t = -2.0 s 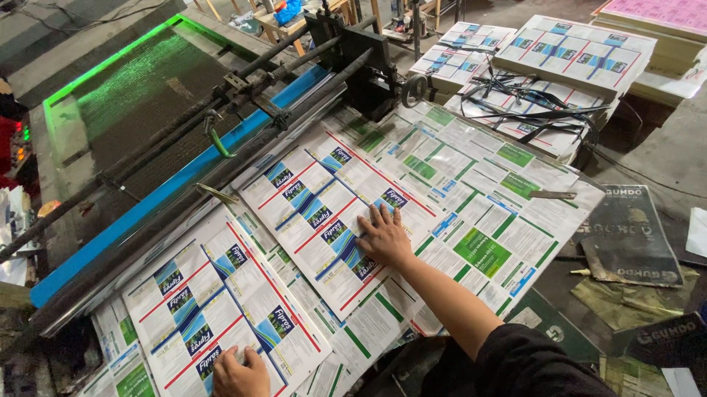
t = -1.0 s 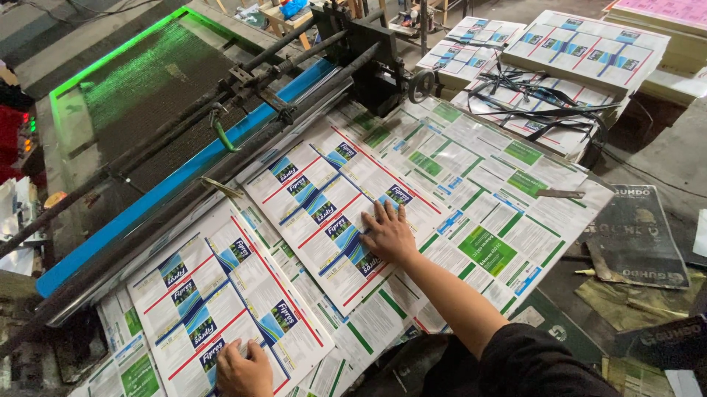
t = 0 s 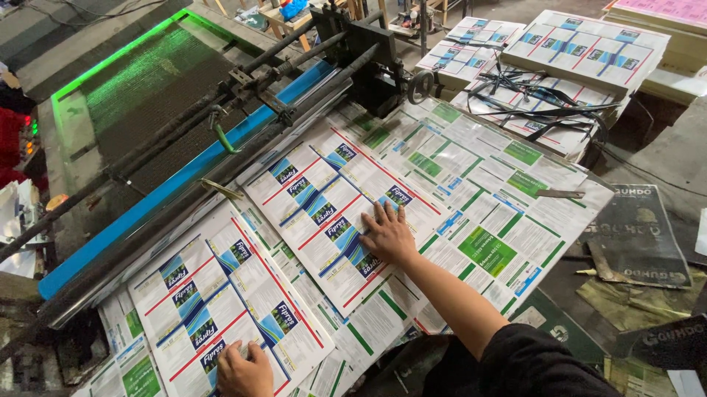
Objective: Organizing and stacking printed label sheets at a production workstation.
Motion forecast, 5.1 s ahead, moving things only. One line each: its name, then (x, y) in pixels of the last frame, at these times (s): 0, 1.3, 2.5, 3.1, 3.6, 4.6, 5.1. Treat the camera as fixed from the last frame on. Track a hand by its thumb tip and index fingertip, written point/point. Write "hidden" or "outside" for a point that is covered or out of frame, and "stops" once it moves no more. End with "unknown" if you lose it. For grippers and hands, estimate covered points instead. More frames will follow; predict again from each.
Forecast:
printed Fipros label sheet: (339, 211) (339, 211) (339, 211) (335, 208) (336, 202) (217, 123) (217, 123)
left hand: (251, 343)/(238, 345) (251, 343)/(237, 346) outside/(261, 383) (266, 392)/(263, 380) (265, 393)/(263, 379) (249, 386)/(244, 386) (253, 380)/(254, 371)
right hand: (359, 237)/(363, 213) (358, 237)/(362, 212) (386, 278)/(374, 262) (384, 275)/(372, 263) (381, 257)/(374, 259) (363, 239)/(357, 225) (366, 237)/(359, 224)

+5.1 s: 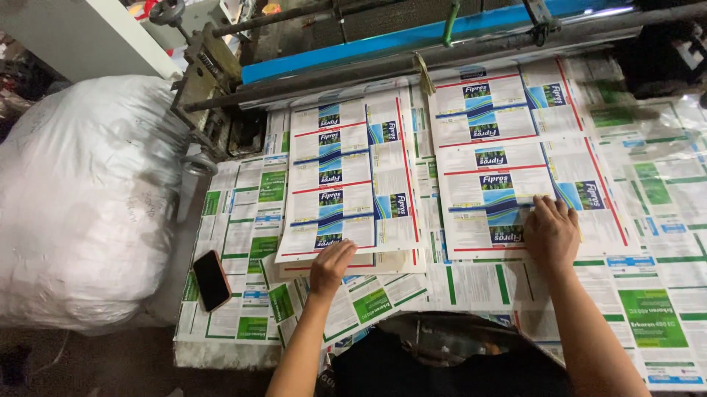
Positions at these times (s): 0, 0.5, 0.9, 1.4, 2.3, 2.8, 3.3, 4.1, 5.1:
printed Fipros label sheet: (348, 176) (344, 151) (361, 22) stops
printed Fipros label sheet: (528, 198) (528, 198) (528, 198) (523, 174) (526, 160) (523, 141) (506, 143) outside outside
printed Fipros label sheet: (348, 265) (348, 265) (348, 265) (348, 265) (348, 265) (348, 265) (348, 265) (394, 210) (345, 169)
left hand: (350, 250)/(355, 245) (343, 207)/(349, 202) (366, 250)/(363, 235) (359, 273)/(358, 256) (360, 271)/(356, 259) (362, 275)/(357, 263) (350, 275)/(351, 265) (333, 263)/(340, 257) (344, 229)/(352, 222)
right hand: (533, 213)/(536, 197) (528, 212)/(530, 202) (511, 227)/(510, 218) (507, 259)/(507, 237) (526, 243)/(505, 232) (521, 227)/(500, 211) (511, 223)/(511, 196) (508, 217)/(511, 201) (516, 217)/(515, 205)

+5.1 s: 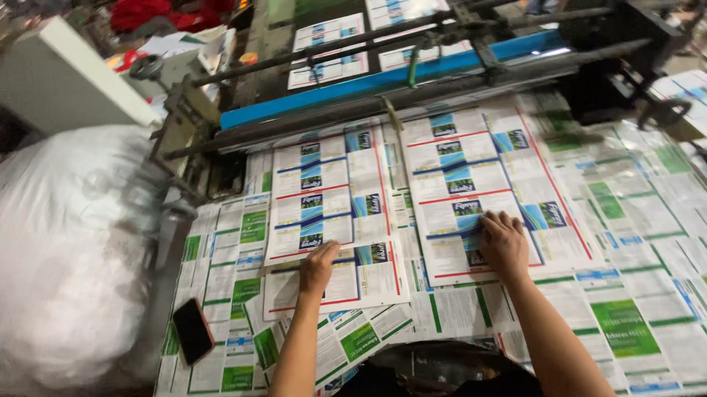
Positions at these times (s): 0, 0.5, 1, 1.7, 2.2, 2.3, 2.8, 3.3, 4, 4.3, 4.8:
printed Fipros label sheet: (326, 193) (320, 52) stops
printed Fipros label sheet: (495, 196) (495, 196) (495, 196) (501, 190) (489, 169) (486, 165) (478, 156) (409, 39) stops
printed Fipros label sheet: (340, 281) (340, 281) (340, 281) (340, 281) (340, 281) (340, 281) (340, 281) (326, 204) (326, 197) (324, 186) (330, 62)
left hand: (328, 251)/(335, 244) (361, 287)/(357, 266) (335, 271)/(336, 254) (342, 291)/(343, 277) (351, 293)/(349, 277) (352, 292)/(350, 276) (349, 290)/(348, 279) (335, 255)/(336, 257) (340, 266)/(345, 261) (337, 244)/(343, 238) (368, 289)/(355, 265)
right hand: (485, 229)/(482, 217) (488, 237)/(494, 227) (481, 261)/(486, 251) (484, 257)/(468, 241) (482, 249)/(469, 236) (481, 251)/(467, 232) (476, 232)/(463, 208) (478, 222)/(475, 202) (480, 219)/(479, 203) stops

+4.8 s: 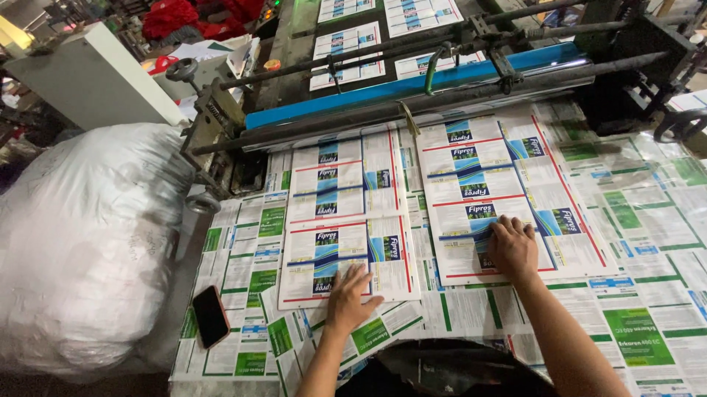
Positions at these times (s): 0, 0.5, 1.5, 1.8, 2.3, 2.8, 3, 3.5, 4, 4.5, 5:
printed Fipros label sheet: (510, 198) (510, 198) (504, 195) (500, 186) (507, 173) (511, 152) (473, 46) stops
printed Fipros label sheet: (345, 260) (345, 260) (345, 260) (345, 260) (345, 260) (362, 227) (365, 222) (359, 222) (346, 209) (343, 194) (352, 79)
left hand: (383, 298)/(370, 274) (375, 301)/(367, 278) (369, 294)/(365, 281) (369, 295)/(366, 283) (367, 296)/(364, 285) (354, 288)/(353, 286) (348, 280)/(342, 279) (358, 297)/(363, 289) (357, 272)/(362, 268) (353, 246)/(360, 241) (366, 282)/(363, 266)
right hand: (495, 231)/(495, 223) (494, 287)/(493, 252) (512, 279)/(493, 266) (503, 264)/(487, 254) (502, 250)/(484, 234) (506, 250)/(506, 229) (504, 247)/(508, 230) (509, 242)/(509, 238) (511, 245)/(510, 235) (511, 248)/(511, 239) (498, 253)/(508, 228)

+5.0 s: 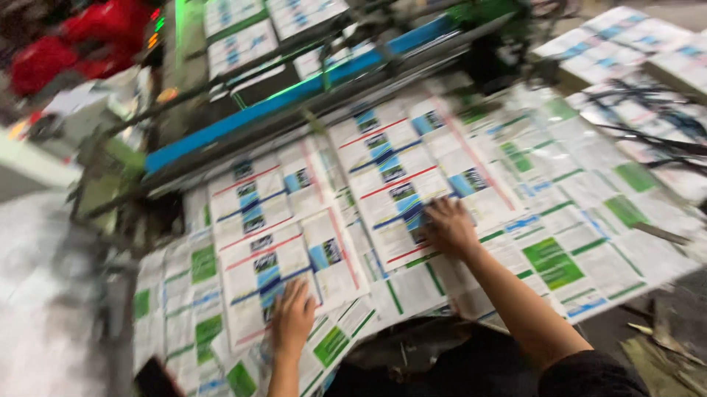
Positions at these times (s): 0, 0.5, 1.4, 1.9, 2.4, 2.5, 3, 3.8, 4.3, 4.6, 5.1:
printed Fipros label sheet: (425, 176) (425, 176) (414, 171) (408, 163) (402, 150) (400, 148) (327, 64) stops
printed Fipros label sheet: (289, 270) (289, 270) (289, 270) (289, 270) (289, 270) (289, 270) (233, 235) (242, 228) (260, 207) (270, 184) (270, 184)
left hand: (312, 298)/(305, 283) (313, 312)/(302, 288) (308, 307)/(304, 292) (310, 307)/(306, 293) (310, 308)/(306, 294) (310, 308)/(306, 295) (288, 279)/(283, 283) (294, 290)/(302, 282) (293, 266)/(295, 257) (319, 304)/(312, 283) (319, 309)/(311, 290)
right hand: (423, 229)/(425, 205) (428, 244)/(427, 223) (435, 238)/(424, 236) (435, 230)/(420, 221) (425, 215)/(411, 201) (424, 217)/(412, 202) (422, 214)/(415, 206) (420, 210)/(414, 204) (422, 217)/(417, 209) (423, 211)/(419, 200) (427, 258)/(418, 222)

